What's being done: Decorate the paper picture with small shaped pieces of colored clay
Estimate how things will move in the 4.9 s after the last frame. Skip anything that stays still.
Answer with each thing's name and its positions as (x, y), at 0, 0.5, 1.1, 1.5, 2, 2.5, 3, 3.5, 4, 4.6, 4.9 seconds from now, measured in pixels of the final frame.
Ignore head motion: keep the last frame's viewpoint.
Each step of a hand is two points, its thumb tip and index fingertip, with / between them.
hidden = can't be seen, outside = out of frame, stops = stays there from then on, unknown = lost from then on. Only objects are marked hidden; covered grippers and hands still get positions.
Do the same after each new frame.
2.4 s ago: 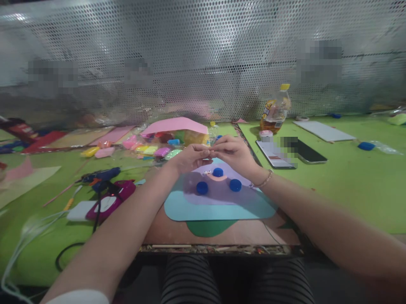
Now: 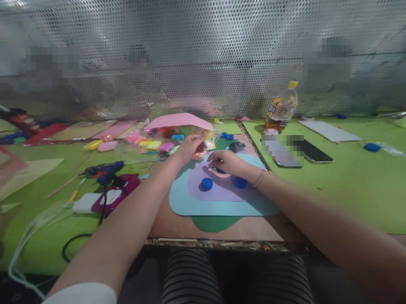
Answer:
left hand: (208, 133)/(205, 147) (209, 134)/(206, 148) (209, 135)/(205, 148) (209, 158)/(208, 155) (209, 163)/(211, 158) (210, 165)/(211, 163) (210, 163)/(212, 161) stops
right hand: (214, 164)/(209, 165) (213, 166)/(209, 169) (213, 166)/(209, 169) (223, 163)/(211, 166) (221, 164)/(212, 168) (213, 168)/(213, 170) (212, 170)/(215, 170) (212, 170)/(218, 169) (213, 168)/(219, 169) (212, 169)/(215, 171) (213, 170)/(215, 170)

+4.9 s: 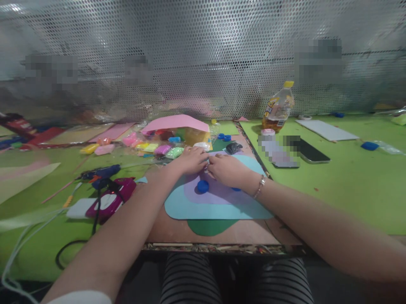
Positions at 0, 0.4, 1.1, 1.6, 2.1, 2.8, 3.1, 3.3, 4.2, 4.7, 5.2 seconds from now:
peach clay lump: hidden hidden (196, 156) (200, 156) (206, 156) (211, 153) (212, 154) (214, 150) (223, 154) stops
left hand: (207, 162)/(208, 160) (205, 160)/(209, 159) (199, 163)/(201, 152) (202, 160)/(199, 155) (209, 158)/(206, 155) (217, 154)/(212, 153) (220, 160)/(217, 153) (216, 154)/(217, 145) (180, 137)/(174, 137) (180, 136)/(170, 132) (184, 143)/(183, 134)
right hand: (209, 172)/(212, 172) (210, 172)/(213, 174) (240, 150)/(237, 145) (234, 149)/(230, 145) (223, 159)/(214, 154) (216, 156)/(212, 156) (217, 154)/(216, 155) (221, 149)/(220, 151) (230, 145)/(228, 146) (230, 145)/(227, 148) (225, 146)/(224, 147)

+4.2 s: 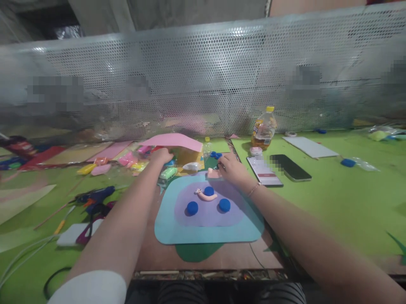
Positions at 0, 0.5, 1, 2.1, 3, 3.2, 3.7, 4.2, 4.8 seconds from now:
green clay packet: hidden hidden (177, 157) (199, 177) (198, 179) (198, 176) (194, 179) stops
left hand: (175, 156)/(170, 155) (174, 155)/(165, 151) (177, 164)/(176, 156) (207, 182)/(203, 173) (208, 186)/(205, 174) (205, 181)/(202, 171) (195, 183)/(194, 177) stops
right hand: (221, 164)/(219, 165) (220, 165)/(218, 167) (215, 166)/(215, 167) (203, 173)/(208, 179) (199, 176)/(208, 182) (203, 171)/(208, 181) (202, 190)/(204, 191) stops

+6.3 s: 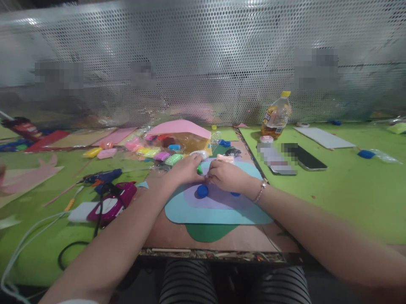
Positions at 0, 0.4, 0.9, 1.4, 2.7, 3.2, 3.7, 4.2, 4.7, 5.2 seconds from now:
green clay packet: (200, 170) (200, 170) (200, 170) (200, 170) (201, 170) (201, 170) (201, 170) (196, 166) (196, 164) (205, 162)
left hand: (206, 180)/(203, 165) (207, 180)/(203, 165) (207, 181)/(204, 165) (208, 179)/(203, 164) (208, 180)/(204, 165) (209, 180)/(204, 164) (209, 180)/(204, 165) (207, 176)/(202, 162) (207, 173)/(200, 161) (214, 174)/(210, 155)
right hand: (212, 177)/(211, 180) (211, 178)/(211, 180) (211, 179)/(212, 180) (212, 176)/(213, 177) (214, 174)/(215, 178) (215, 172)/(212, 177) (216, 172)/(209, 173) (218, 172)/(210, 173) (222, 164)/(214, 166) (220, 160)/(215, 159)

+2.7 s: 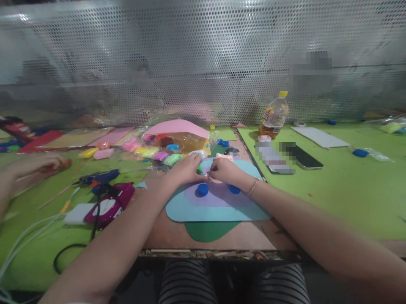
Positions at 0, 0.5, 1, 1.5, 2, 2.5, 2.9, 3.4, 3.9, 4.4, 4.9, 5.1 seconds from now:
green clay packet: (199, 170) (199, 169) (199, 170) (195, 166) (195, 164) (203, 162) (203, 168) (204, 168) (203, 162) (206, 162) stops
left hand: (206, 180)/(202, 165) (208, 180)/(202, 164) (207, 180)/(202, 165) (206, 176)/(200, 162) (205, 173)/(199, 161) (213, 173)/(208, 155) (212, 180)/(207, 162) (211, 181)/(209, 161) (214, 171)/(209, 155) (216, 172)/(210, 152) (218, 176)/(214, 154) (220, 177)/(214, 154)
right hand: (213, 174)/(214, 178) (214, 172)/(211, 177) (214, 172)/(207, 173) (217, 171)/(208, 173) (221, 164)/(212, 166) (219, 160)/(214, 159) (222, 170)/(220, 175) (220, 170)/(218, 175) (215, 160)/(211, 163) (209, 162)/(216, 168) (204, 168)/(217, 169) (203, 168)/(219, 169)

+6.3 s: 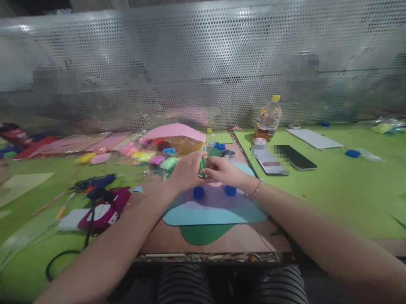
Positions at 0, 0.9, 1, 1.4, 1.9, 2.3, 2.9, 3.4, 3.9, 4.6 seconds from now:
left hand: (210, 176)/(207, 155) (205, 160)/(204, 164) (204, 159)/(202, 165) (203, 160)/(202, 165) (204, 159)/(203, 164) (204, 159)/(203, 165) (204, 159)/(198, 158) (202, 162)/(198, 169) (208, 162)/(201, 171) (206, 155)/(200, 165)
right hand: (202, 171)/(213, 172) (208, 167)/(211, 171) (206, 167)/(209, 172) (204, 168)/(209, 172) (205, 170)/(210, 173) (206, 167)/(209, 174) (207, 164)/(215, 170) (207, 167)/(213, 172) (211, 165)/(216, 170) (212, 158)/(216, 166)

